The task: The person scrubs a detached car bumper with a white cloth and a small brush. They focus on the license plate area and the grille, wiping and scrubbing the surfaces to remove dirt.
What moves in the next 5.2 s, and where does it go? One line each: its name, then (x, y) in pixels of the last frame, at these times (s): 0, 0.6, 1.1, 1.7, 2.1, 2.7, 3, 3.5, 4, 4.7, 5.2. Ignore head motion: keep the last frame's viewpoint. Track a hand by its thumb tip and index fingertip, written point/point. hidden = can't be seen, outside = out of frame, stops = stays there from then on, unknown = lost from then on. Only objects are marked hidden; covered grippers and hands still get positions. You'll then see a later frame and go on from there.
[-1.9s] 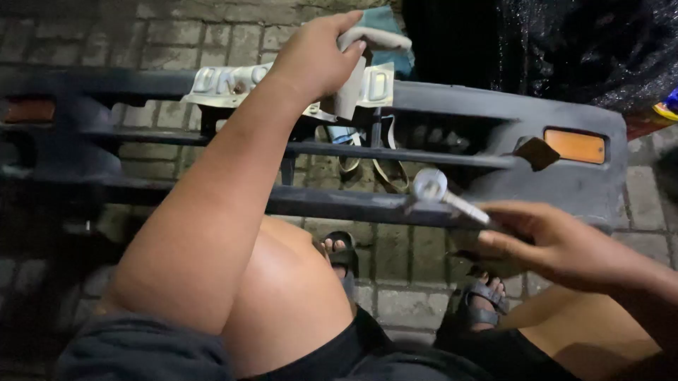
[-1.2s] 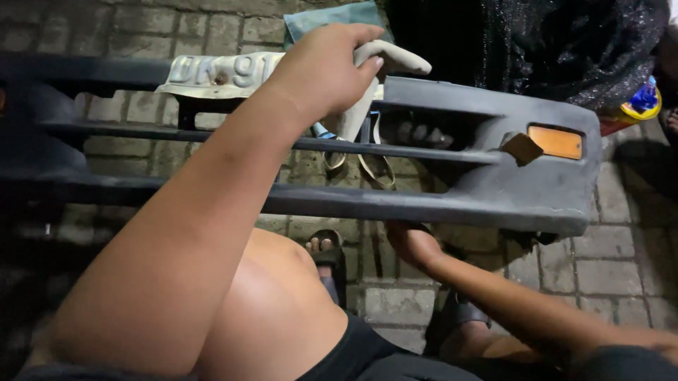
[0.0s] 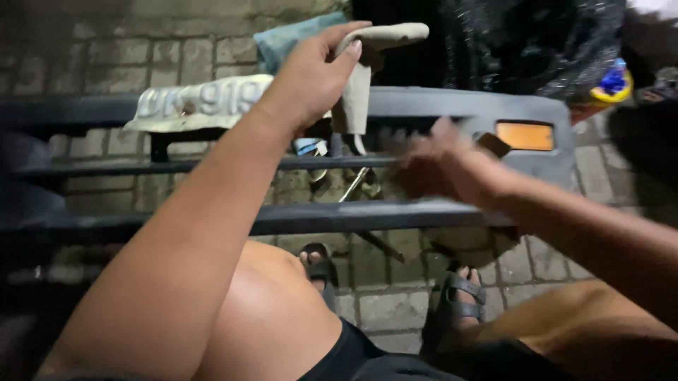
white cloth: (362, 61) (476, 29) (486, 104) (424, 117) (272, 38) (299, 114) (254, 70) (275, 94) (283, 83) (272, 55) (409, 82)
small brown sandpaper piece: (493, 145) (493, 145) (493, 145) (493, 145) (493, 145) (475, 155) (469, 143) (438, 124) (380, 112) (382, 161) (467, 137)
left hand: (359, 45)/(372, 25) (442, 41)/(445, 11) (483, 79)/(494, 84) (418, 67)/(412, 94) (285, 45)/(248, 28) (293, 113)/(323, 109) (242, 76)/(249, 61) (267, 94)/(280, 75) (270, 100)/(289, 93) (264, 61)/(274, 41) (379, 106)/(405, 60)
right hand: (438, 137)/(399, 166) (460, 136)/(440, 72) (495, 58)/outside (461, 193)/(413, 156) (477, 183)/(475, 127) (479, 160)/(480, 118) (481, 152)/(480, 132) (444, 134)/(444, 125) (398, 134)/(376, 114) (414, 183)/(383, 156) (476, 149)/(467, 145)

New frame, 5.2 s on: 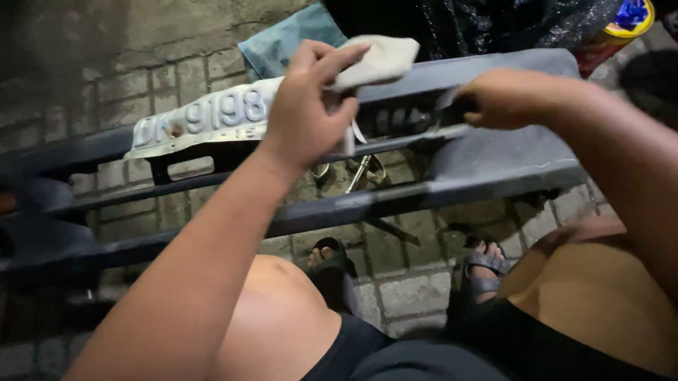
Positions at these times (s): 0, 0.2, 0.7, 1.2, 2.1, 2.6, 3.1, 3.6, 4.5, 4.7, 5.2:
white cloth: (371, 66) (401, 92) (400, 133) (397, 136) (399, 136) (394, 133) stops
small brown sandpaper piece: (458, 108) (491, 94) (465, 97) (453, 108) (445, 117) (440, 126) (439, 126) (436, 130) (439, 133) (438, 131) (461, 128)
left hand: (346, 96)/(360, 43) (384, 111)/(391, 52) (403, 156)/(401, 127) (389, 158)/(391, 125) (388, 158)/(391, 122) (384, 157)/(389, 119) (386, 157)/(387, 121) (386, 156)/(388, 121) (388, 155)/(391, 120) (390, 154)/(392, 120) (382, 153)/(387, 123)
right hand: (468, 119)/(460, 116) (507, 99)/(511, 100) (473, 99)/(457, 93) (469, 128)/(447, 114) (456, 128)/(436, 130) (448, 138)/(439, 131) (455, 141)/(438, 128) (447, 143)/(435, 130) (446, 147)/(432, 124) (447, 149)/(432, 124) (477, 131)/(467, 123)

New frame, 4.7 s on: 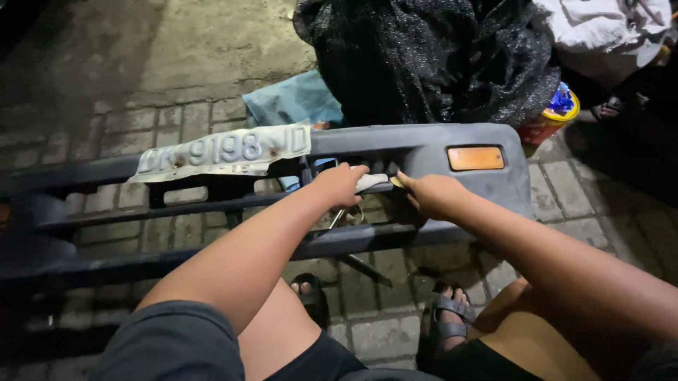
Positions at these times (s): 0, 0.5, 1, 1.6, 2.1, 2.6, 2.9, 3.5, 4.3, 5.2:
white cloth: (370, 182) (367, 181) (371, 180) (396, 179) (353, 184) (359, 189) (356, 189) (363, 172) (359, 183) (365, 192)
small brown sandpaper piece: (398, 181) (416, 178) (450, 171) (427, 138) (430, 164) (392, 180) (397, 173) (413, 182) (412, 181) (400, 184)
left hand: (362, 199)/(365, 170) (355, 198)/(362, 173) (349, 200)/(365, 181) (378, 200)/(399, 179) (336, 199)/(344, 187) (361, 208)/(344, 189) (360, 204)/(343, 190) (357, 179)/(356, 172) (339, 194)/(350, 183) (359, 207)/(361, 184)
right hand: (408, 197)/(398, 176) (432, 184)/(425, 177) (469, 184)/(459, 181) (446, 153)/(427, 139) (442, 173)/(442, 177) (414, 186)/(409, 188) (420, 184)/(414, 182) (420, 189)/(416, 185) (432, 185)/(415, 180) (413, 193)/(410, 191)

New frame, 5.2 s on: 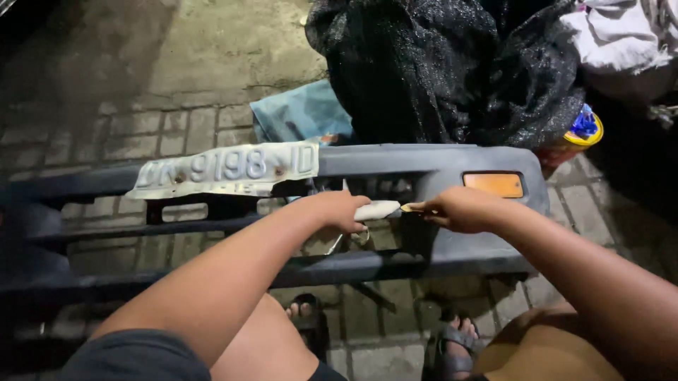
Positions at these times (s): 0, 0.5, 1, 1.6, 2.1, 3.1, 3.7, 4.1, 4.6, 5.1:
white cloth: (374, 211) (374, 207) (374, 210) (374, 208) (370, 208) (372, 210) (374, 209) (372, 209) (372, 209) (374, 189)
small brown sandpaper piece: (413, 208) (421, 193) (404, 209) (404, 206) (398, 204) (406, 207) (406, 206) (405, 206) (405, 206) (398, 205)
left hand: (368, 227)/(371, 202) (366, 229)/(363, 204) (366, 229)/(359, 205) (361, 224)/(361, 202) (356, 225)/(362, 198) (355, 226)/(364, 197) (356, 225)/(364, 197) (355, 227)/(364, 197) (353, 224)/(364, 197) (352, 202)/(362, 186)
right hand: (428, 220)/(423, 216) (429, 208)/(418, 198) (416, 215)/(403, 207) (406, 208)/(403, 206) (405, 205)/(403, 207) (410, 211)/(407, 209) (410, 213)/(409, 210) (410, 213)/(407, 210) (417, 217)/(412, 213) (410, 210)/(406, 206)

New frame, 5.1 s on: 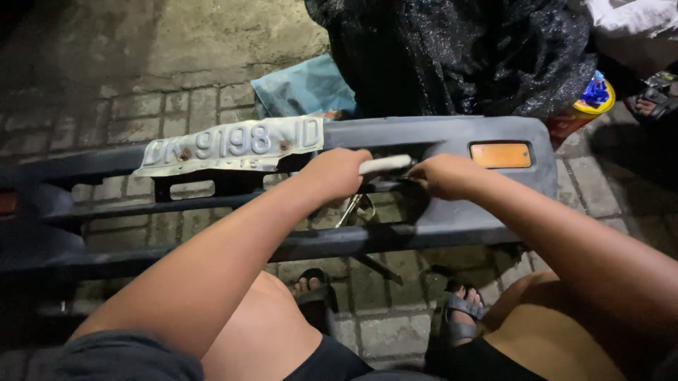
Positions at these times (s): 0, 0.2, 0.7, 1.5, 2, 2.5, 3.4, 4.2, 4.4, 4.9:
white cloth: (381, 164) (382, 164) (372, 167) (358, 184) (372, 180) (400, 185) (408, 228) (393, 76) (375, 81) (381, 131)
small brown sandpaper piece: (406, 179) (399, 179) (403, 178) (419, 195) (494, 196) (471, 198) (487, 202) (460, 105) (449, 88) (415, 118)
left hand: (359, 177)/(369, 161) (358, 176)/(369, 157) (350, 179)/(359, 160) (407, 197)/(404, 183) (363, 193)/(361, 184) (400, 214)/(424, 190) (398, 265)/(417, 231) (381, 96)/(380, 76) (366, 93)/(372, 65) (374, 158)/(381, 122)
right hand: (418, 183)/(413, 180) (401, 181)/(401, 181) (422, 190)/(423, 186) (430, 198)/(441, 204) (516, 202)/(513, 203) (490, 204)/(499, 214) (516, 209)/(492, 204) (466, 114)/(449, 99) (459, 98)/(451, 88) (424, 124)/(419, 124)

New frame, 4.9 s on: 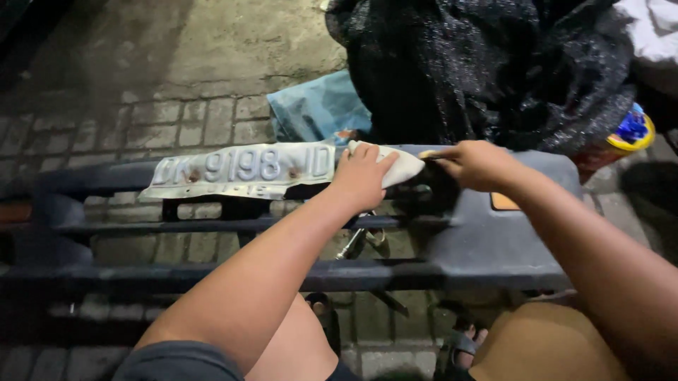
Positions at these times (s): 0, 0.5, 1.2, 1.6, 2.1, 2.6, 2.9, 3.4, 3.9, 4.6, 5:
white cloth: (394, 165) (393, 167) (394, 164) (395, 165) (394, 166) (395, 165) (394, 165) (393, 164) (408, 183) (402, 211) (402, 222)
small brown sandpaper piece: (431, 156) (454, 154) (445, 171) (435, 177) (442, 168) (451, 174) (452, 173) (433, 208) (428, 221) (468, 189) (440, 200)
left hand: (384, 193)/(395, 155) (384, 195)/(394, 155) (384, 194)/(395, 154) (385, 194)/(395, 154) (383, 191)/(395, 154) (383, 191)/(394, 154) (384, 192)/(395, 154) (379, 184)/(394, 158) (388, 205)/(413, 182) (387, 212)/(394, 197) (385, 237)/(389, 225)
right hand: (440, 163)/(435, 162) (456, 164)/(452, 160) (457, 181)/(450, 176) (448, 188)/(444, 183) (457, 183)/(450, 174) (461, 187)/(459, 184) (460, 187)/(459, 184) (453, 224)/(451, 220) (442, 232)/(447, 233) (478, 200)/(480, 202) (451, 211)/(450, 208)

